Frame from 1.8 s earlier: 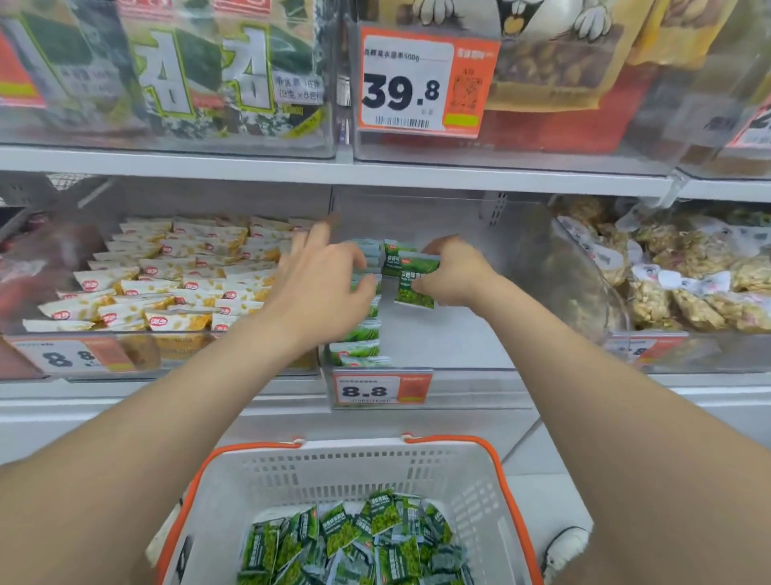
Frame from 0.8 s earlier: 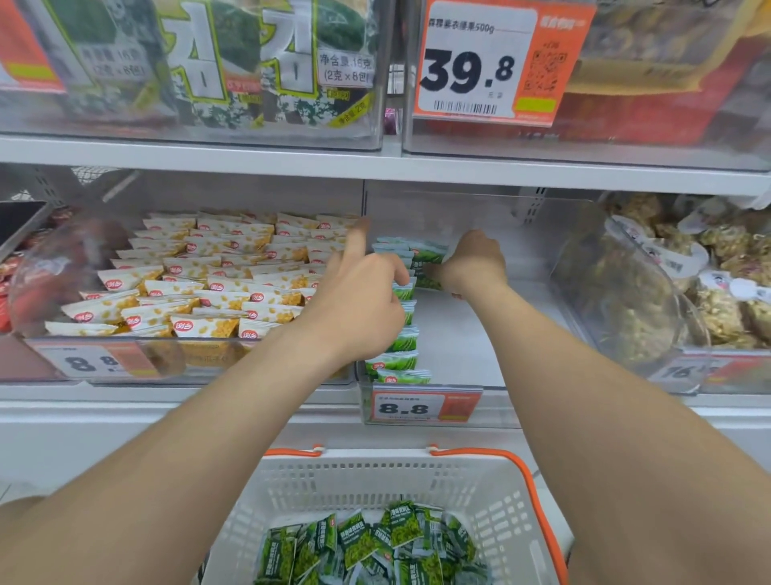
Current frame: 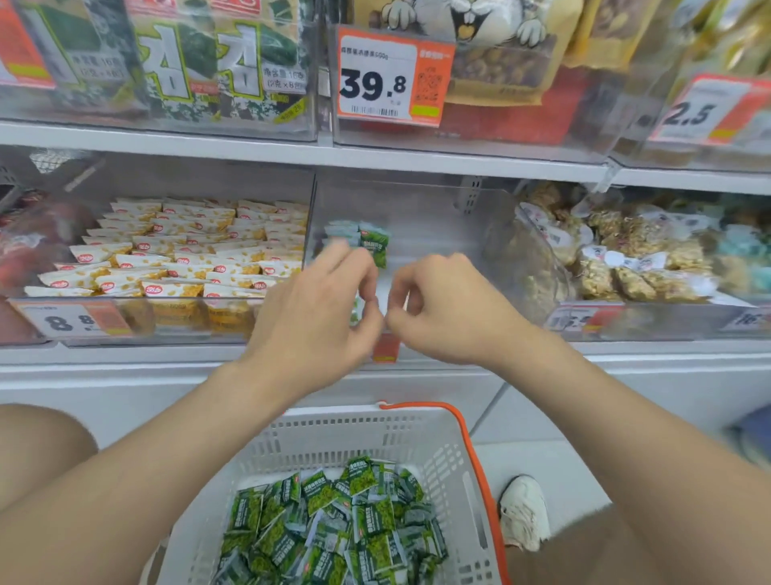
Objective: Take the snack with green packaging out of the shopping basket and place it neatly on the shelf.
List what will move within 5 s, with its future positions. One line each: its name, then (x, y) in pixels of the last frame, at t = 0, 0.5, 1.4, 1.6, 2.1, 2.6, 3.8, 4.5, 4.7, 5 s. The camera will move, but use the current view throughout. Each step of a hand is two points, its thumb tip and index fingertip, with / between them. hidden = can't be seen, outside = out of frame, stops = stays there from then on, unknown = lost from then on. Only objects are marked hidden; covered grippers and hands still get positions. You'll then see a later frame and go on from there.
green snack packet: hidden hidden hidden (390, 471) (396, 391) (389, 307) (373, 251) stops
left hand: (372, 306)/(367, 296) (356, 519)/(347, 532) (339, 515)/(345, 507) (376, 472)/(378, 466) (382, 416)/(371, 392) (372, 326)/(358, 310) (311, 284)/(324, 236) (326, 290)/(320, 265) (353, 355)/(327, 372) (345, 508)/(330, 513)
right hand: (394, 307)/(396, 315) (427, 501)/(433, 501) (399, 479)/(393, 479) (400, 467)/(399, 452) (391, 398)/(390, 381) (384, 298)/(395, 310) (365, 252)/(386, 241) (395, 251)/(373, 258) (391, 343)/(380, 353) (412, 488)/(408, 490)

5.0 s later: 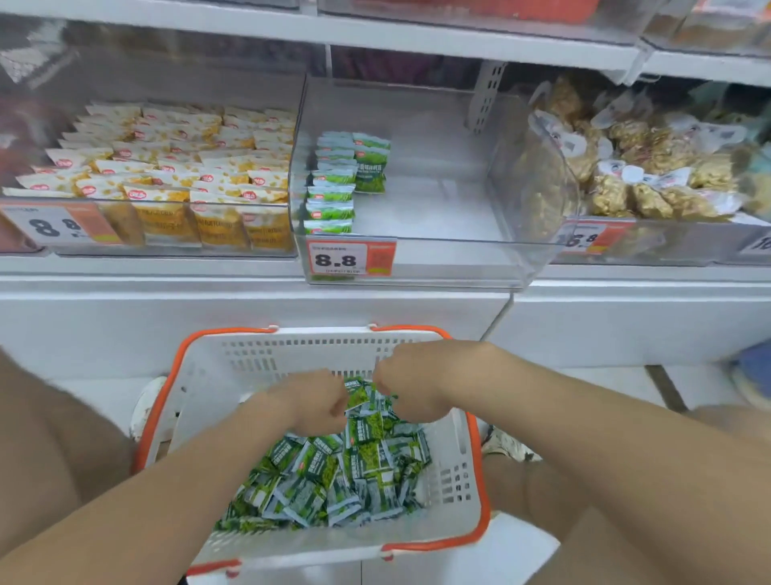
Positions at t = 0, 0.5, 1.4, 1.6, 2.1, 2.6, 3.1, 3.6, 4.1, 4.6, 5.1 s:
green snack packet: hidden hidden (380, 329) (373, 271) (381, 182) (383, 181) (370, 182) stops
left hand: (341, 414)/(328, 418) (302, 471)/(333, 445) (359, 335)/(392, 316) (347, 250)/(355, 224) (351, 143)/(356, 142) (312, 190)/(330, 172) (313, 192)/(335, 187) (330, 190)/(328, 167) (329, 390)/(323, 393) (299, 431)/(339, 404) (301, 426)/(322, 416)
right hand: (403, 393)/(399, 396) (400, 401)/(392, 407) (369, 319)/(409, 325) (358, 264)/(384, 282) (374, 198)/(373, 177) (374, 187)/(399, 168) (371, 187)/(386, 176) (391, 168)/(374, 160) (402, 396)/(403, 402) (391, 434)/(386, 433) (389, 430)/(381, 430)

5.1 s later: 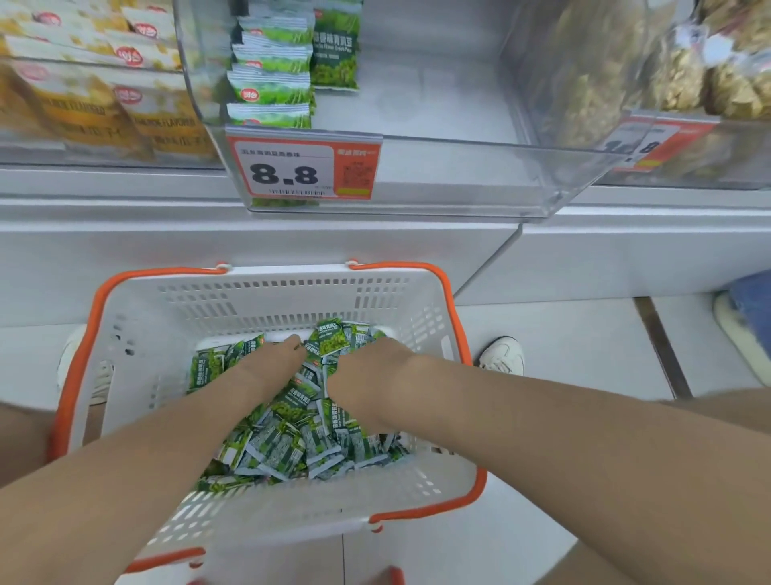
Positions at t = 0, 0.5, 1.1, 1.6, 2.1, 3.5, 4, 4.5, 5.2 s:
green snack packet: hidden (321, 346) (319, 184) (337, 44) (360, 60) hidden (331, 59) stops
left hand: (266, 376)/(291, 363) (287, 339)/(309, 326) (317, 146)/(357, 192) (315, 55)/(318, 77) (259, 68)/outside (173, 20)/outside (233, 352)/(225, 368) (202, 413)/(223, 408) (274, 333)/(249, 360)
right hand: (369, 394)/(359, 395) (377, 331)/(363, 340) (335, 192)/(357, 194) (337, 68)/(340, 99) (386, 76)/(392, 56) outside/(315, 21) (329, 362)/(333, 369) (325, 370)/(323, 376) (341, 335)/(328, 343)

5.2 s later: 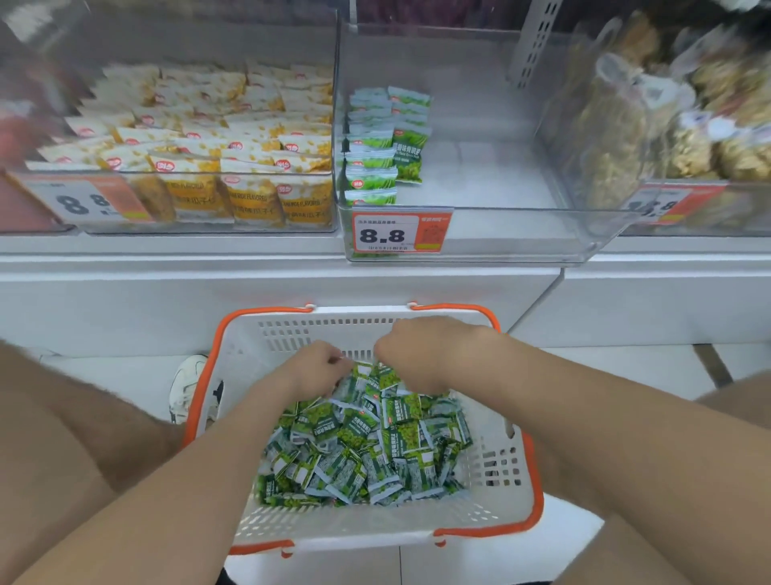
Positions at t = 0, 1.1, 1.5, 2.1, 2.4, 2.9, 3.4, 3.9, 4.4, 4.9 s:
green snack packet: (360, 376) (424, 136) (431, 146) (413, 158) (412, 155) (409, 158) (411, 165) stops
left hand: (351, 361)/(333, 381) (404, 150)/(399, 162) (363, 158)/(355, 130) (362, 162)/(369, 160) (364, 161)/(372, 165) (356, 161)/(370, 159) (381, 171)/(395, 178) (361, 424)/(348, 430) (332, 492)/(368, 482) (410, 420)/(399, 424)
right hand: (414, 357)/(404, 363) (412, 149)/(420, 135) (429, 155)/(454, 119) (414, 163)/(436, 147) (413, 157)/(437, 127) (415, 171)/(432, 167) (451, 182)/(429, 189) (471, 442)/(461, 446) (447, 421)/(433, 424) (444, 377)/(439, 382)

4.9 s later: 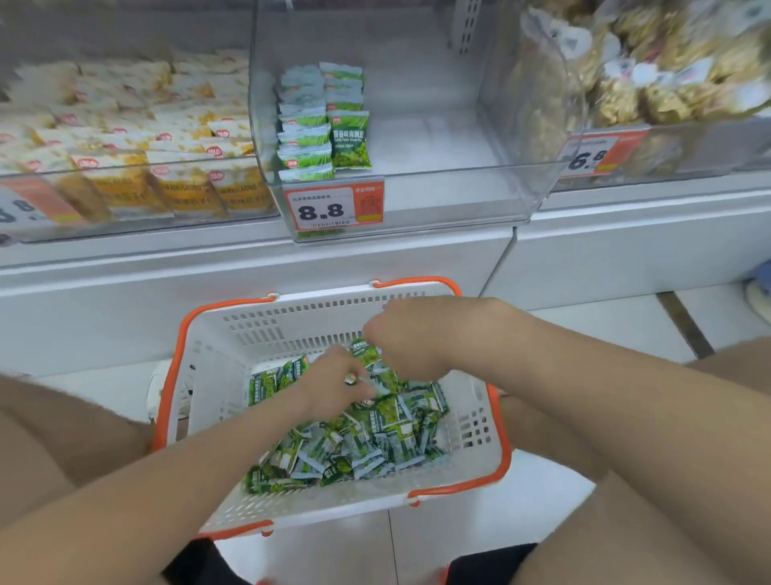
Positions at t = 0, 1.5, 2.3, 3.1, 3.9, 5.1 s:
green snack packet: (371, 372) (351, 151) (347, 144) stops
left hand: (379, 392)/(369, 398) (317, 163)/(308, 147) (317, 167)/(296, 150) (344, 404)/(336, 418) (327, 417)/(343, 413) (296, 134)/(286, 105)
right hand: (396, 344)/(391, 349) (339, 146)/(363, 126) (360, 140)/(353, 136) (422, 382)/(420, 388) (398, 370)/(394, 375) (361, 87)/(390, 110)

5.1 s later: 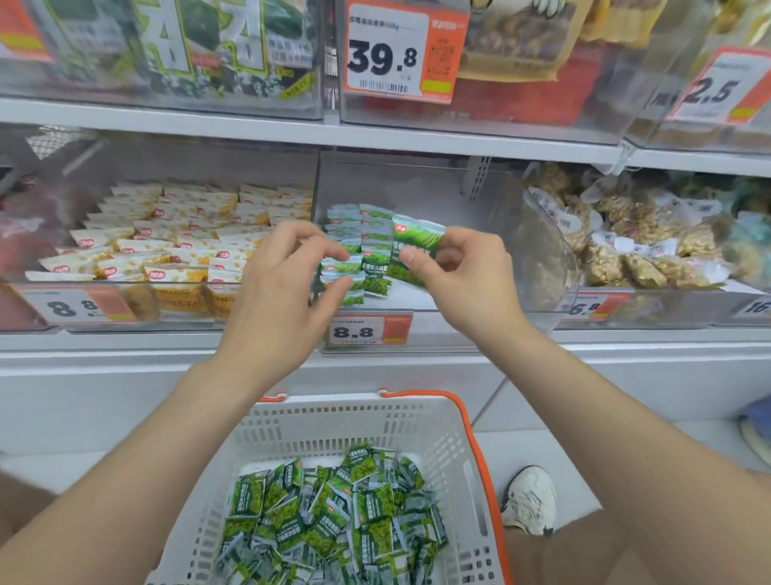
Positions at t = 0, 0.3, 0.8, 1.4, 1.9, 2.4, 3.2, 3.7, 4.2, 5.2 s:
green snack packet: (414, 250) (388, 275) (379, 271) (381, 277) (381, 277) (381, 277) (381, 277) (381, 277) hidden hidden
green snack packet: hidden hidden hidden hidden hidden hidden hidden (388, 396) (384, 286) (378, 283)
left hand: (346, 280)/(342, 257) (339, 293)/(347, 270) (333, 295)/(344, 299) (335, 282)/(348, 263) (370, 417)/(354, 421) (326, 526)/(345, 492) (342, 492)/(343, 485) (395, 394)/(394, 376) (373, 293)/(358, 248) (329, 302)/(352, 309)
right hand: (404, 250)/(425, 269) (382, 281)/(412, 277) (372, 280)/(393, 266) (406, 285)/(404, 251) (418, 431)/(409, 437) (438, 501)/(430, 507) (410, 482)/(401, 486) (398, 378)/(410, 379) (383, 273)/(395, 270) (380, 287)/(401, 273)

